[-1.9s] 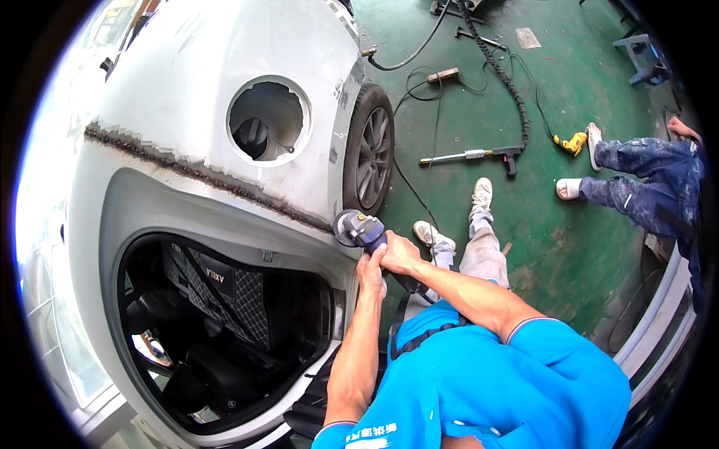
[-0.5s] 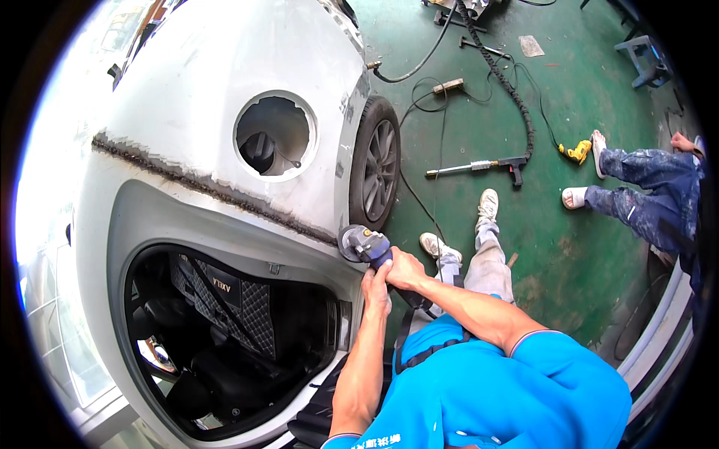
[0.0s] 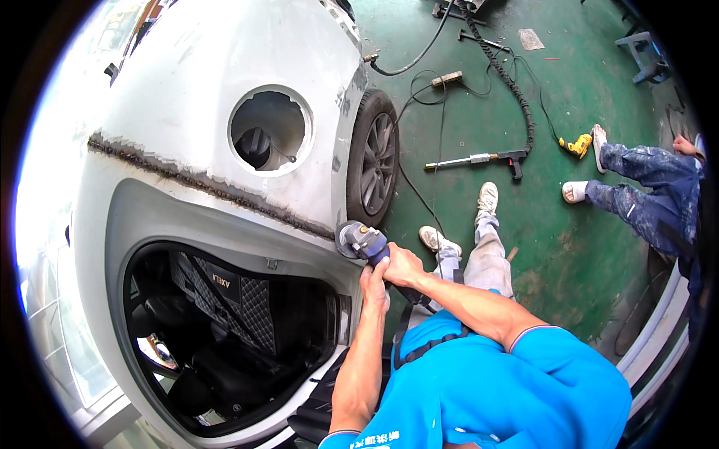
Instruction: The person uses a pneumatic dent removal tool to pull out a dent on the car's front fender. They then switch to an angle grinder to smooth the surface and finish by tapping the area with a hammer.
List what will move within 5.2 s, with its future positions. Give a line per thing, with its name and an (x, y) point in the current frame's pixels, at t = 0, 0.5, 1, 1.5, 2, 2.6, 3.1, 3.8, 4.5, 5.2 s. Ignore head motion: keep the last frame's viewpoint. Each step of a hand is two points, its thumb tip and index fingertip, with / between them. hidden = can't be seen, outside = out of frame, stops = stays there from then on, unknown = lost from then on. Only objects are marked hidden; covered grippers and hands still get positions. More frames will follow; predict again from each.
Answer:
blue angle grinder: (375, 248) (376, 243) (376, 242) (375, 239) (377, 241) (376, 243) (378, 237) (379, 236) (378, 224) (378, 226)
left hand: (386, 261)/(384, 254) (386, 255)/(384, 249) (385, 253)/(383, 248) (385, 249)/(383, 245) (385, 251)/(384, 248) (385, 249)/(383, 251) (385, 244)/(384, 244) (386, 242)/(386, 240) (385, 233)/(385, 231) (385, 236)/(384, 232)
right hand: (381, 264)/(392, 255) (381, 260)/(391, 250) (380, 257)/(391, 248) (380, 254)/(391, 245) (381, 255)/(391, 248) (377, 255)/(386, 252) (379, 250)/(389, 245) (382, 248)/(392, 242) (380, 238)/(390, 232) (380, 240)/(391, 233)

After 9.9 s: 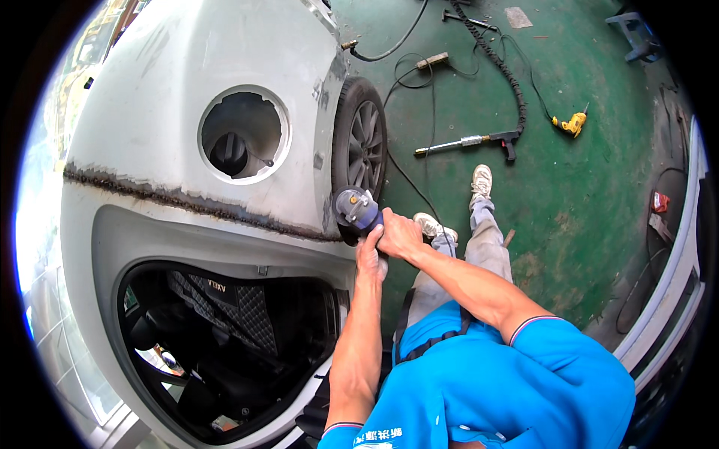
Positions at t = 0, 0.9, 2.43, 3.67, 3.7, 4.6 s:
blue angle grinder: (368, 217) (369, 219) (368, 221) (365, 227) (365, 232) (363, 214)
left hand: (378, 227)/(379, 219) (379, 230)/(378, 222) (377, 231)/(375, 227) (375, 235)/(374, 235) (375, 237)/(375, 237) (373, 228)/(372, 220)
right hand: (383, 232)/(390, 222) (382, 235)/(390, 226) (376, 236)/(387, 228) (370, 241)/(380, 233) (371, 244)/(381, 235) (375, 232)/(385, 223)

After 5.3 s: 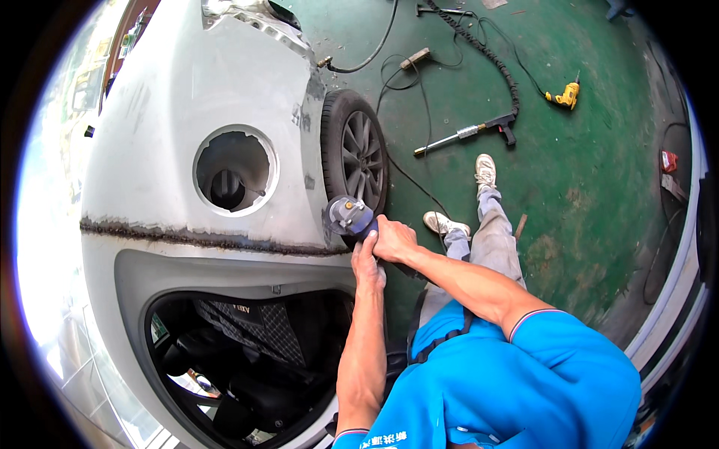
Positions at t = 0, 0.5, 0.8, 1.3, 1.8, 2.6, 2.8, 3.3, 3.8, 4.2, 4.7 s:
blue angle grinder: (363, 224) (363, 216) (364, 216) (363, 209) (362, 202) (372, 199) (401, 209) (438, 208) (464, 203) (456, 204) (456, 177)
left hand: (372, 233)/(372, 226) (371, 224)/(372, 220) (372, 224)/(373, 221) (370, 217)/(372, 215) (371, 212)/(371, 206) (375, 211)/(377, 207) (392, 240)/(381, 234) (328, 234)/(325, 207) (340, 261)/(338, 239) (380, 269)/(372, 254) (466, 249)/(465, 218)
right hand: (374, 238)/(384, 228) (371, 229)/(383, 221) (371, 229)/(383, 220) (371, 222)/(382, 213) (373, 217)/(384, 207) (375, 214)/(386, 207) (392, 221)/(401, 215) (423, 207)/(431, 206) (451, 196)/(456, 198) (444, 198)/(445, 202) (448, 178)/(451, 182)

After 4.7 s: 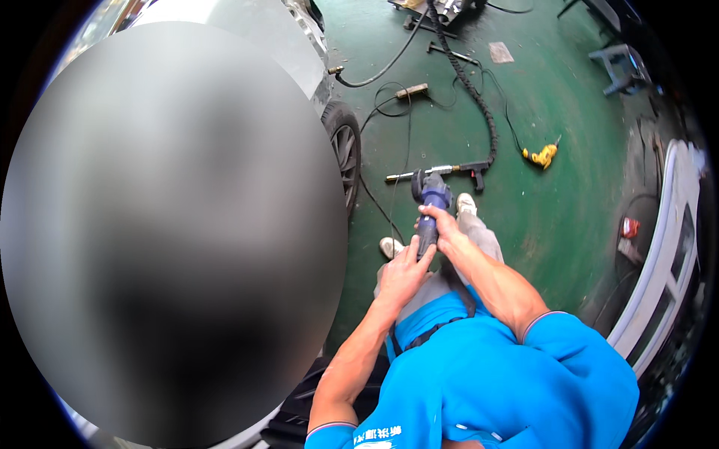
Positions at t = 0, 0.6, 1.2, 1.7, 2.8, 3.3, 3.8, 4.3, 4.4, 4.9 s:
blue angle grinder: (433, 208) (423, 172) (377, 158) stops
slide hammer dent puller gun: (444, 169) (444, 169) (437, 169) (439, 170) (427, 219) (408, 241) (398, 244) (391, 246) stops
left hand: (429, 275)/(434, 246) (422, 219)/(420, 193) (384, 175)/(371, 167) (406, 176)/(396, 180) (393, 213)/(403, 204) (376, 228)/(385, 226) (370, 230)/(377, 229) stops
right hand: (422, 208)/(423, 213) (417, 177)/(422, 180) (454, 171)/(458, 166) (481, 180)/(482, 176) (516, 219)/(512, 212) (506, 239)/(492, 247) (491, 249)/(477, 257) (485, 253)/(472, 260) stops

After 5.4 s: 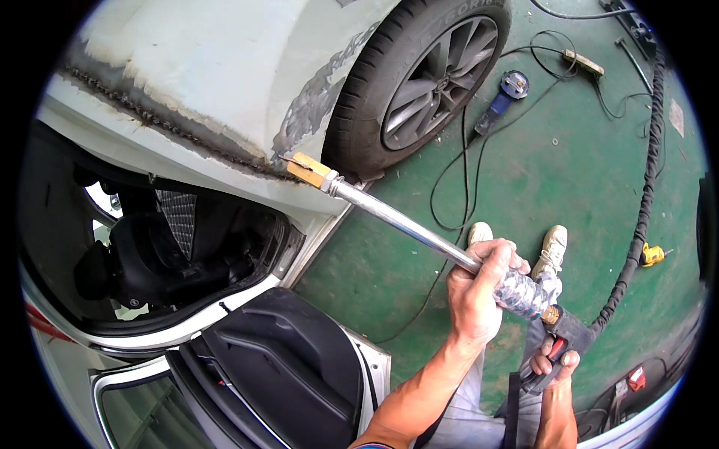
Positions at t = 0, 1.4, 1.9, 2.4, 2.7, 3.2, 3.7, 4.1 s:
slide hammer dent puller gun: (481, 271) (478, 259) (480, 248) (473, 250) (474, 251) (468, 267) (478, 253) (485, 234)
left hand: (500, 249)/(508, 246) (297, 149)/(320, 150) (324, 131)/(347, 128) (310, 133)/(332, 135) (308, 133)/(332, 124) (488, 240)/(503, 239) (299, 141)/(318, 145) (306, 146)/(321, 138)
right hand: (570, 358)/(548, 347) (584, 347)/(562, 340) (583, 343)/(562, 333) (575, 341)/(556, 333) (574, 345)/(553, 331) (574, 346)/(552, 333) (579, 344)/(558, 334) (592, 313)/(567, 312)

